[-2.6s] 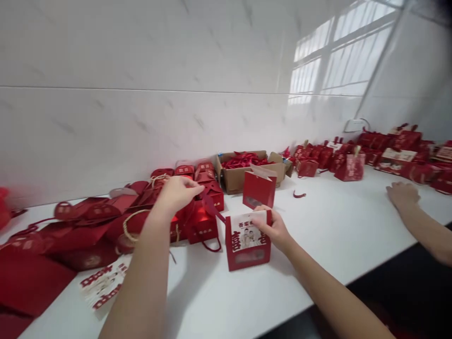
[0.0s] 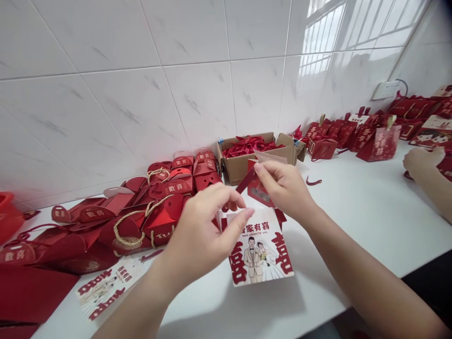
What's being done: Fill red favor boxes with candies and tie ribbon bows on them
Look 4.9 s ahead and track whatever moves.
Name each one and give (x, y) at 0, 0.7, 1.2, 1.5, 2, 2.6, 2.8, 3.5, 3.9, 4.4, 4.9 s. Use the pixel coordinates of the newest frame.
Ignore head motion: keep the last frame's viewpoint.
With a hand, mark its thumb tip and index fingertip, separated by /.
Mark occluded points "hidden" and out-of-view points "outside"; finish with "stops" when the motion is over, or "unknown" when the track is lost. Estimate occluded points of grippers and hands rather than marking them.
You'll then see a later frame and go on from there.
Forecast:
red favor box with window: (251, 241) (248, 247) (252, 250) (252, 249) (251, 245) (251, 246) (250, 246) (254, 247) stops
white wedding couple card: (258, 247) (257, 245) (254, 244) (252, 241) (252, 242) (252, 242) (253, 243) (254, 236) stops
dark red ribbon strap: (244, 183) (252, 199) (249, 204) (249, 206) (250, 207) (251, 208) (250, 209) (252, 206) (251, 207) (247, 210) (249, 212)
left hand: (249, 210)/(245, 215) (231, 237)/(249, 213) (226, 244)/(243, 230) (237, 229)/(239, 224) (222, 235)/(233, 220) (220, 228)/(246, 216) (219, 231)/(244, 224) (247, 227)/(249, 225) stops
right hand: (255, 165)/(262, 187) (261, 190)/(260, 207) (260, 193)/(262, 211) (259, 197)/(260, 214) (260, 200)/(261, 216) (259, 202)/(256, 215) (258, 202)/(259, 216) (260, 199)/(262, 217) (258, 200)/(253, 213) (250, 210)/(247, 215) (252, 210)/(255, 223)

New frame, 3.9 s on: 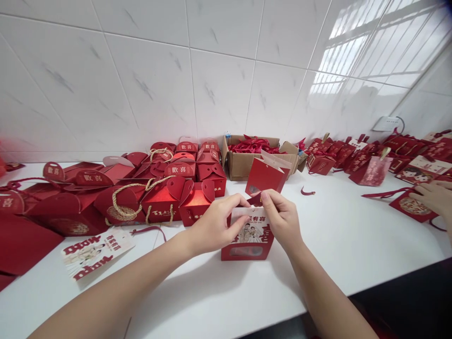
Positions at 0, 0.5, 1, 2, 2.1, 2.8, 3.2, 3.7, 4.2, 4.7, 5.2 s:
dark red ribbon strap: (255, 199) (251, 201) (252, 203) hidden hidden (218, 213) (230, 196) (240, 198) (240, 197) (242, 202) (240, 201)
left hand: (249, 217)/(249, 215) (248, 217)/(247, 216) (248, 217)/(248, 216) (248, 216)/(248, 202) (248, 216)/(248, 203) (226, 220)/(226, 210) (220, 186)/(211, 174) (246, 207)/(242, 202) (242, 206)/(242, 210) (247, 207)/(248, 211) (248, 203)/(247, 202)
right hand: (263, 193)/(256, 205) (254, 201)/(249, 205) (255, 202)/(255, 214) (255, 218)/(246, 205) (254, 219)/(248, 204) (254, 217)/(251, 209) (251, 217)/(250, 210) (250, 214)/(248, 208) stops

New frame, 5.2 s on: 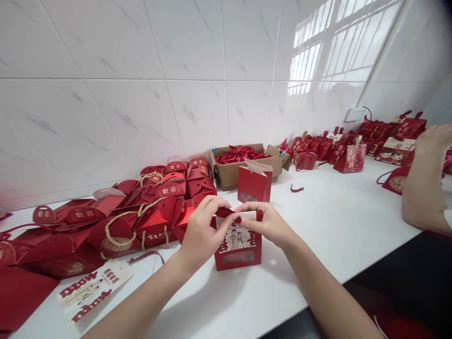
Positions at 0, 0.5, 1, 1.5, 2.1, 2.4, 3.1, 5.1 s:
red favor box with window: (238, 245) (235, 244) (233, 247) (232, 248) (231, 248) (231, 248) (232, 248) (257, 245)
white wedding couple card: (237, 233) (234, 236) (234, 238) (233, 240) (232, 240) (232, 240) (235, 237) (256, 228)
dark red ribbon strap: (226, 212) (220, 211) (219, 213) (219, 214) (218, 214) (218, 214) (223, 216) (254, 201)
left hand: (233, 213)/(231, 211) (234, 212)/(222, 200) (236, 214)/(221, 200) (235, 213)/(221, 201) (235, 214)/(221, 201) (235, 213)/(221, 201) (239, 221)/(231, 209) unknown
right hand: (238, 222)/(233, 216) (235, 220)/(232, 216) (235, 221)/(231, 218) (237, 221)/(232, 218) (236, 221)/(231, 218) (236, 221)/(231, 218) (240, 220)/(234, 217) (255, 215)/(258, 206)

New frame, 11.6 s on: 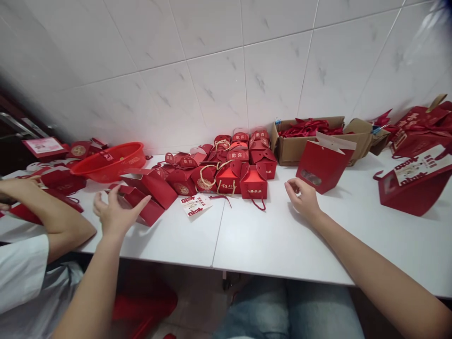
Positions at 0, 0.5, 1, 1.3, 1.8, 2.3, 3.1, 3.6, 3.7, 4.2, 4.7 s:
red favor box with window: (323, 165) (323, 165) (320, 164) (321, 175) (290, 208) (292, 209) stops
white wedding couple card: (196, 205) (196, 205) (196, 205) (196, 205) (196, 205) (196, 205) (196, 205) (216, 187) (230, 178) (288, 197) (293, 199)
red favor box with folded flap: (143, 205) (133, 212) (144, 204) stops
left hand: (147, 194)/(114, 186) (134, 201)/(109, 191) unknown
right hand: (287, 185)/(287, 189) (294, 181)/(293, 183) (326, 155)/(351, 139) (339, 157)/(338, 152) (302, 195)/(302, 185) (299, 189)/(301, 186) (301, 191)/(301, 191) (301, 190)/(300, 190) (301, 191)/(300, 190) (308, 186)/(304, 185) (304, 186)/(304, 181)

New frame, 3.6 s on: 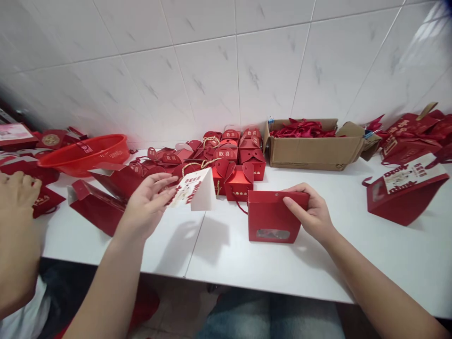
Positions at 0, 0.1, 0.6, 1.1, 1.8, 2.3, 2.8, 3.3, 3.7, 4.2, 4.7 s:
white wedding couple card: (194, 190) (209, 181) (271, 205) (276, 207) (273, 208) (271, 208) (271, 209) (270, 207) (276, 206) stops
left hand: (178, 190)/(170, 179) (194, 183)/(185, 171) (257, 213)/(266, 205) (263, 212)/(276, 204) (258, 212)/(271, 204) (255, 214)/(264, 204) (254, 212)/(264, 203) (254, 211)/(266, 203) (252, 224)/(263, 219) (187, 199)/(192, 196) (197, 199)/(200, 198)
right hand: (285, 199)/(285, 198) (285, 199)/(284, 198) (293, 194)/(289, 193) (288, 194)/(290, 188) (281, 199)/(286, 193) (290, 195)/(283, 191) (296, 195)/(283, 191) (284, 199)/(282, 194) (279, 197)/(289, 194) stops

